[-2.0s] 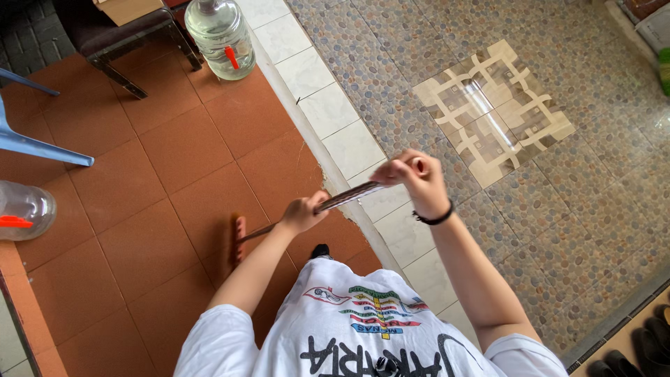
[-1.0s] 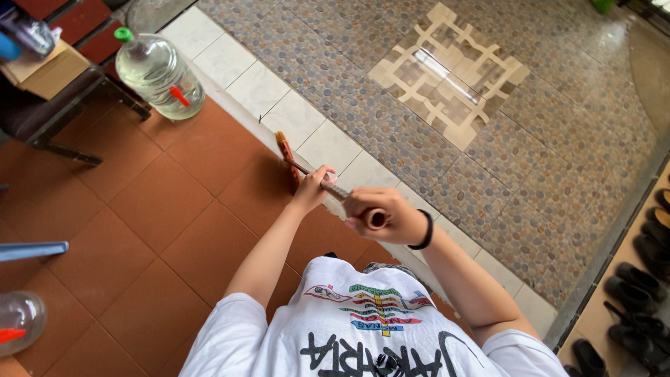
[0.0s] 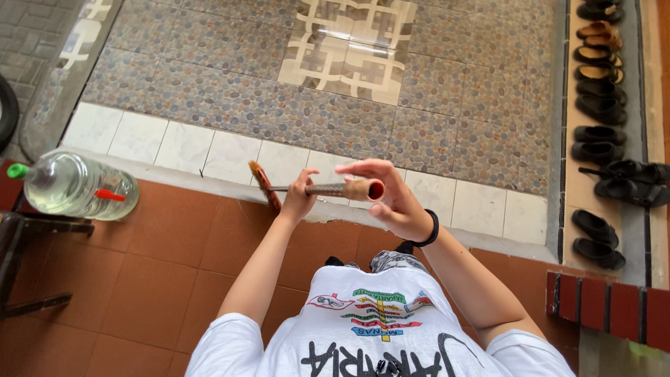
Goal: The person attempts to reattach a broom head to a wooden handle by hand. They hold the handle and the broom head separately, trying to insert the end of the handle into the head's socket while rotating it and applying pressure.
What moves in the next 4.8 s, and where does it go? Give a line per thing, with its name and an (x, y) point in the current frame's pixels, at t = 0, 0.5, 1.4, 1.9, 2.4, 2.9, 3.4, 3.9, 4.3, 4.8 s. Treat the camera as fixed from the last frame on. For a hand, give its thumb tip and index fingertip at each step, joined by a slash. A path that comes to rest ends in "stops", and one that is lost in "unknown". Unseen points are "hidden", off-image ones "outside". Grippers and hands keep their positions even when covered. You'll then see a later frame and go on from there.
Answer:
long-handled broom with orange head: (312, 190) (337, 189) (460, 211) (499, 195) (504, 176) (469, 145) (472, 109) (466, 132) (460, 113) (539, 122)
left hand: (315, 186)/(316, 173) (361, 192)/(365, 181) (431, 209)/(416, 210) (483, 204)/(478, 204) (522, 179)/(517, 177) (533, 136)/(520, 132) (485, 91)/(473, 91) (474, 123)/(471, 120) (500, 98)/(487, 99) (576, 102)/(563, 104)
right hand: (372, 206)/(360, 172) (351, 208)/(353, 182) (448, 217)/(454, 211) (484, 201)/(490, 193) (486, 182)/(488, 176) (447, 148)/(444, 146) (455, 131)/(459, 120) (451, 152)/(453, 145) (436, 127)/(431, 128) (512, 137)/(515, 139)

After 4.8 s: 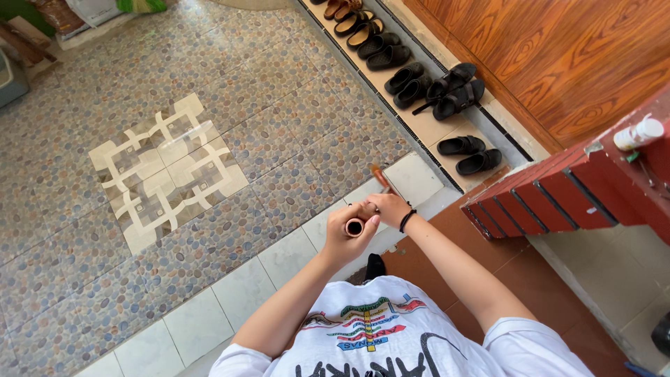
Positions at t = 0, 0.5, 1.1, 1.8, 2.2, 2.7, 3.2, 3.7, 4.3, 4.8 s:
long-handled broom with orange head: (373, 208) (407, 197) (383, 232) (392, 222) (400, 222) (381, 252) (391, 238) (405, 228) (376, 256) (351, 278)
left hand: (376, 218)/(369, 224) (410, 211)/(405, 213) (428, 224)/(419, 227) (390, 235)/(380, 243) (410, 240)/(405, 244) (427, 253)/(420, 258) (402, 264)/(390, 271) (403, 248)/(402, 250) (411, 265)/(406, 268) (398, 278)/(386, 286)
right hand: (369, 207)/(373, 206) (402, 201)/(406, 197) (366, 231)/(362, 235) (386, 227)/(389, 220) (395, 223)/(395, 218) (368, 247)/(365, 247) (384, 242)/(381, 233) (403, 229)/(400, 223) (365, 263)/(361, 267) (338, 270)/(327, 273)

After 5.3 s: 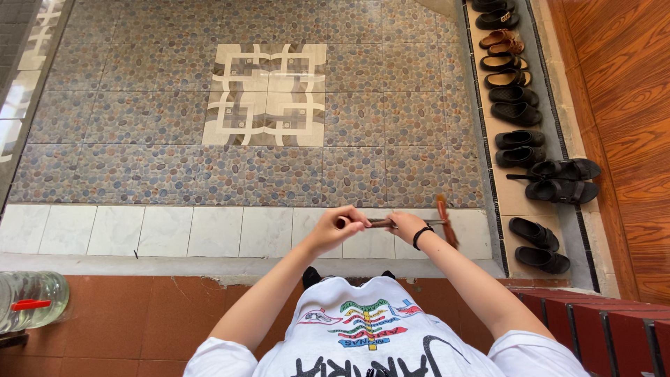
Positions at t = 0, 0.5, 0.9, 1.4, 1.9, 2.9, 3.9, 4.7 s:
long-handled broom with orange head: (386, 223) (369, 238) (339, 243) (347, 227) (407, 227) (396, 208) (420, 179) (418, 161)
left hand: (360, 225)/(359, 228) (366, 242)/(360, 247) (373, 247)/(364, 250) (365, 240)/(352, 244) (392, 229)/(391, 230) (447, 213)/(429, 219) (451, 176)/(440, 177) (417, 120)/(396, 125)
right hand: (386, 230)/(389, 224) (366, 245)/(371, 241) (337, 236)/(329, 237) (348, 237)/(347, 230) (409, 232)/(411, 229) (384, 213)/(382, 213) (402, 190)/(400, 191) (407, 186)/(419, 182)

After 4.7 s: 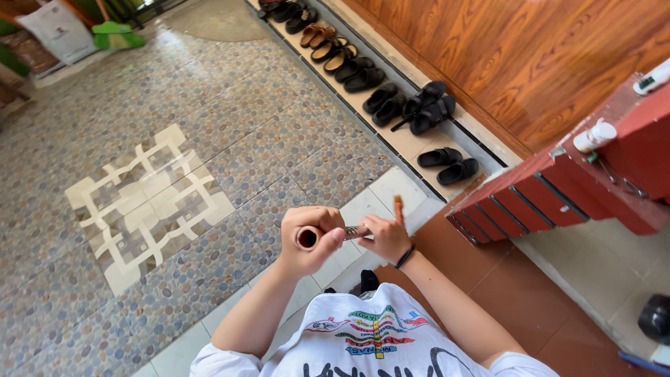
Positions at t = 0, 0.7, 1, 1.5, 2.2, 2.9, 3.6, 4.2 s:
long-handled broom with orange head: (357, 231) (387, 254) (389, 255) (427, 289) (444, 306) (478, 354) (450, 314) (418, 280)
left hand: (342, 230)/(325, 242) (384, 256)/(376, 259) (382, 254)/(365, 259) (423, 276)/(413, 278) (473, 343)/(450, 336) (494, 365)/(482, 361) outside (416, 274)/(406, 276)
right hand: (359, 241)/(365, 231) (383, 254)/(390, 255) (381, 256)/(393, 253) (418, 290)/(428, 292) (426, 287)/(428, 287) (459, 338)/(464, 349) (422, 291)/(426, 290) (411, 281)/(417, 284)

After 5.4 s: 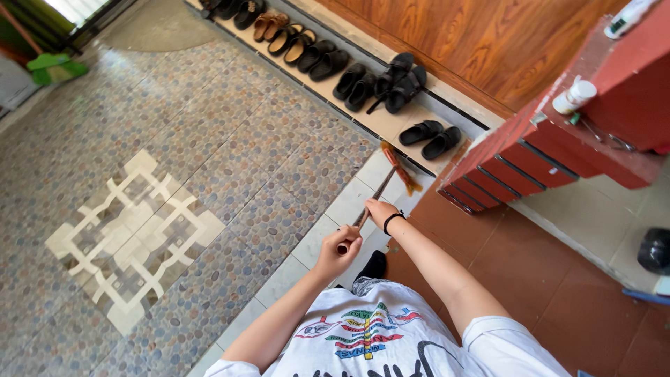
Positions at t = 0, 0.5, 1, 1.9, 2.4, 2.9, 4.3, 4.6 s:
long-handled broom with orange head: (365, 214) (327, 234) (313, 230) (328, 175) (256, 197) (256, 182) (220, 204) (241, 178)
left hand: (360, 240)/(355, 243) (345, 238)/(340, 245) (341, 221)/(331, 233) (317, 170)/(311, 177) (264, 177)/(257, 191) (186, 182)/(182, 203) (203, 188)/(194, 201) (181, 178)/(185, 195)
right hand: (367, 213)/(366, 208) (326, 246)/(325, 245) (314, 244)/(311, 237) (333, 186)/(336, 180) (261, 219)/(261, 217) (271, 199)/(273, 190) (239, 223)/(235, 216) (260, 194)/(261, 185)

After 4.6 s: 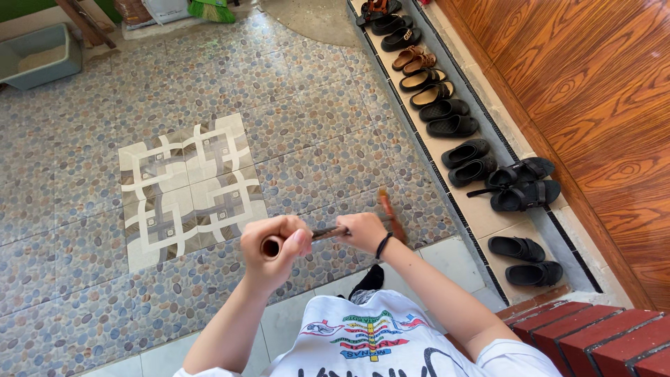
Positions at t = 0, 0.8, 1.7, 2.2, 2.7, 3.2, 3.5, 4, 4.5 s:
long-handled broom with orange head: (337, 230) (396, 216) (394, 146) (405, 114) (432, 151) (417, 131) (408, 109) (433, 140) (434, 155)
left hand: (301, 232)/(295, 249) (365, 165)/(362, 175) (426, 121)/(417, 126) (432, 70)/(416, 78) (426, 85)/(418, 94) (426, 95)/(415, 96) (418, 94)/(406, 86) (443, 69)/(429, 75) (452, 109)/(437, 111)
right hand: (337, 239)/(342, 230) (391, 227)/(401, 228) (376, 164)/(377, 165) (379, 141)/(387, 138) (422, 173)/(429, 177) (406, 152)/(408, 157) (392, 132)/(396, 133) (418, 161)/(428, 164) (420, 175)/(425, 179)

